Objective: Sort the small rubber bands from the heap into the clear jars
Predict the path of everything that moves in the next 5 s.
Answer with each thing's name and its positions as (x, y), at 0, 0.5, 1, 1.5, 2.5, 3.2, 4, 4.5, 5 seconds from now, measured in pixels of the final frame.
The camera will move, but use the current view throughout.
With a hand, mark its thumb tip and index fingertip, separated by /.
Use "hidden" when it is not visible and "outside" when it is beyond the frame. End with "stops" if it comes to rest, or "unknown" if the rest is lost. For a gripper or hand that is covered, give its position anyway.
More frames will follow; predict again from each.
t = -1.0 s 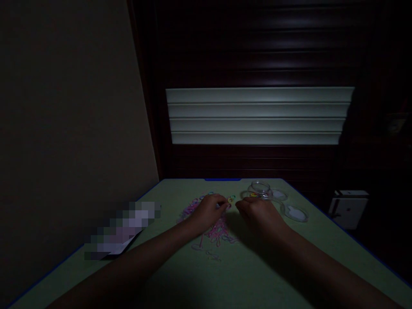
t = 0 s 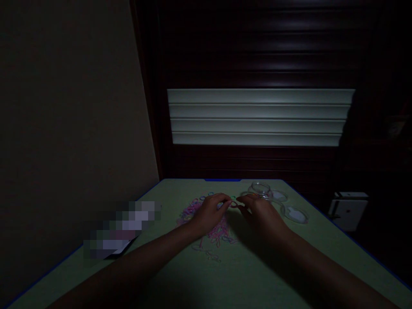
pale purple rubber band: (233, 205) (235, 204) (243, 196) (267, 179) hidden hidden hidden hidden hidden
left hand: (231, 202)/(234, 205) (232, 206)/(237, 206) (233, 207)/(237, 210) (234, 208)/(237, 211) (230, 201)/(233, 203) (218, 199)/(219, 200) (220, 205)/(221, 207) stops
right hand: (242, 207)/(235, 204) (244, 204)/(237, 204) (249, 198)/(246, 199) (275, 180)/(269, 178) (254, 193)/(251, 194) (242, 212)/(241, 217) stops

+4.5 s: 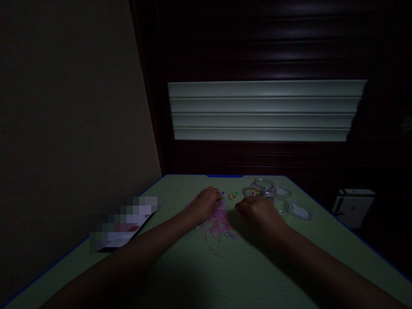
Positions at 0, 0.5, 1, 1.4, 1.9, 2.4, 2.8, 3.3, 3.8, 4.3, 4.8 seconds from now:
dark blue rubber band: hidden hidden (225, 198) (234, 196) (236, 201) (238, 201) (250, 187) (268, 177) (268, 181) hidden hidden
left hand: (220, 201)/(221, 204) (220, 200)/(221, 202) (221, 196)/(224, 198) (229, 198)/(232, 198) (232, 200)/(235, 201) (234, 203)/(238, 204) (234, 203)/(238, 204) (234, 204)/(238, 205) (234, 204)/(238, 205) (232, 202)/(236, 202) (219, 192)/(223, 193)
right hand: (245, 212)/(242, 216) (245, 211)/(243, 215) (244, 210)/(244, 215) (245, 203)/(240, 202) (241, 205)/(238, 198) (246, 201)/(243, 204) (257, 190)/(253, 188) (275, 179)/(271, 177) (275, 181)/(271, 181) (268, 183)/(263, 181) (241, 210)/(240, 216)

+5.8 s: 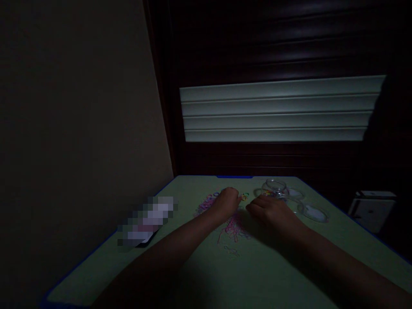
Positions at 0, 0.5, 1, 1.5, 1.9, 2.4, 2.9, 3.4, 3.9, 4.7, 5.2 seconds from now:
small dark rubber band: hidden hidden hidden hidden hidden (253, 197) (253, 196) (255, 197) (256, 198) (275, 181) hidden
left hand: (241, 198)/(238, 201) (236, 200)/(239, 202) (242, 199)/(238, 205) (235, 202)/(238, 204) (237, 198)/(240, 200) (250, 199)/(254, 201) (250, 197)/(253, 198) (252, 198)/(254, 199) (253, 199)/(256, 201) stops
right hand: (254, 213)/(254, 217) (255, 210)/(255, 214) (256, 208)/(256, 211) (255, 210)/(255, 213) (258, 206)/(258, 209) (262, 196)/(256, 194) (260, 200)/(252, 193) (260, 199)/(252, 195) (262, 199)/(257, 200) (281, 182)/(276, 181) (287, 183)/(281, 183)

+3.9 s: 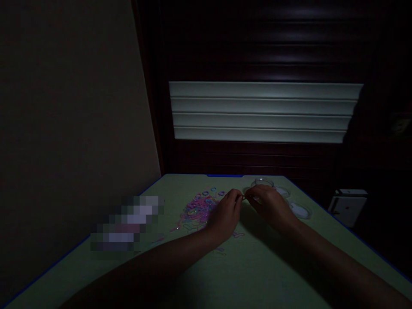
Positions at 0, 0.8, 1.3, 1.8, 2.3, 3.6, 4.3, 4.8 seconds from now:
small dark rubber band: (245, 197) (263, 180) hidden hidden hidden hidden hidden hidden
left hand: (241, 198)/(244, 200) (242, 200)/(245, 202) (242, 200)/(245, 202) (241, 198)/(245, 201) (234, 188)/(237, 190) (204, 205)/(205, 203) (210, 200)/(208, 200) (231, 197)/(228, 199)
right hand: (250, 198)/(245, 199) (269, 181)/(265, 180) (275, 182)/(270, 182) (269, 184)/(263, 184) (250, 208)/(250, 214) (246, 216)/(246, 224) (245, 217)/(246, 224) (249, 204)/(243, 207)

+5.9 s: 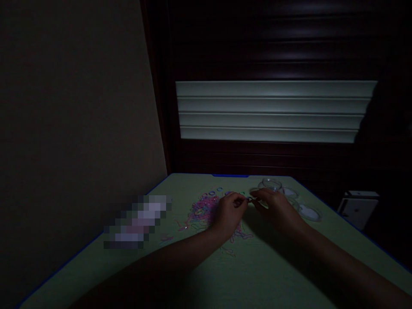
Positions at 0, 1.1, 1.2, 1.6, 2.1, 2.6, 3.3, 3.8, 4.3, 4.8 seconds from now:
dark purple rubber band: (250, 200) (253, 200) (254, 200) (269, 184) (277, 182) hidden hidden hidden hidden hidden
left hand: (246, 202)/(249, 202) (248, 205)/(253, 207) (248, 204)/(252, 207) (250, 204)/(253, 207) (250, 205)/(252, 209) (249, 203)/(251, 207) (239, 193)/(241, 194) (219, 189)/(221, 191) (200, 206)/(202, 210) (197, 208)/(199, 214)
right hand: (256, 202)/(247, 196) (261, 200)/(255, 202) (261, 198)/(256, 200) (275, 186)/(270, 184) (284, 181)/(277, 180) (279, 181)/(273, 179) (257, 200)/(250, 196) (244, 216)/(237, 212) (228, 216)/(222, 211) (227, 219)/(219, 215)

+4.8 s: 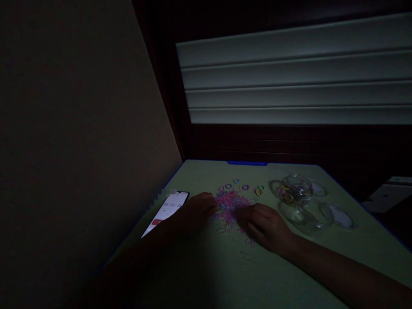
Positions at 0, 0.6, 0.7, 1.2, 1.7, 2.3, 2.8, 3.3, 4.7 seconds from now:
yellow rubber band: hidden hidden (218, 209) (218, 209) (219, 206) (220, 203) (220, 202) (222, 202) (246, 201)
left hand: (215, 208)/(217, 212) (216, 212)/(220, 214) (216, 213)/(219, 214) (216, 212)/(219, 214) (217, 207)/(221, 210) (219, 204)/(221, 204) (220, 202)/(223, 202) (220, 203)/(224, 204) (244, 204)/(248, 202)
right hand: (248, 225)/(238, 219) (245, 228)/(236, 219) (245, 228)/(237, 220) (246, 227)/(238, 221) (247, 224)/(238, 219) (248, 221)/(240, 218) (247, 220)/(240, 217) (247, 221)/(240, 217) (252, 206)/(245, 201)

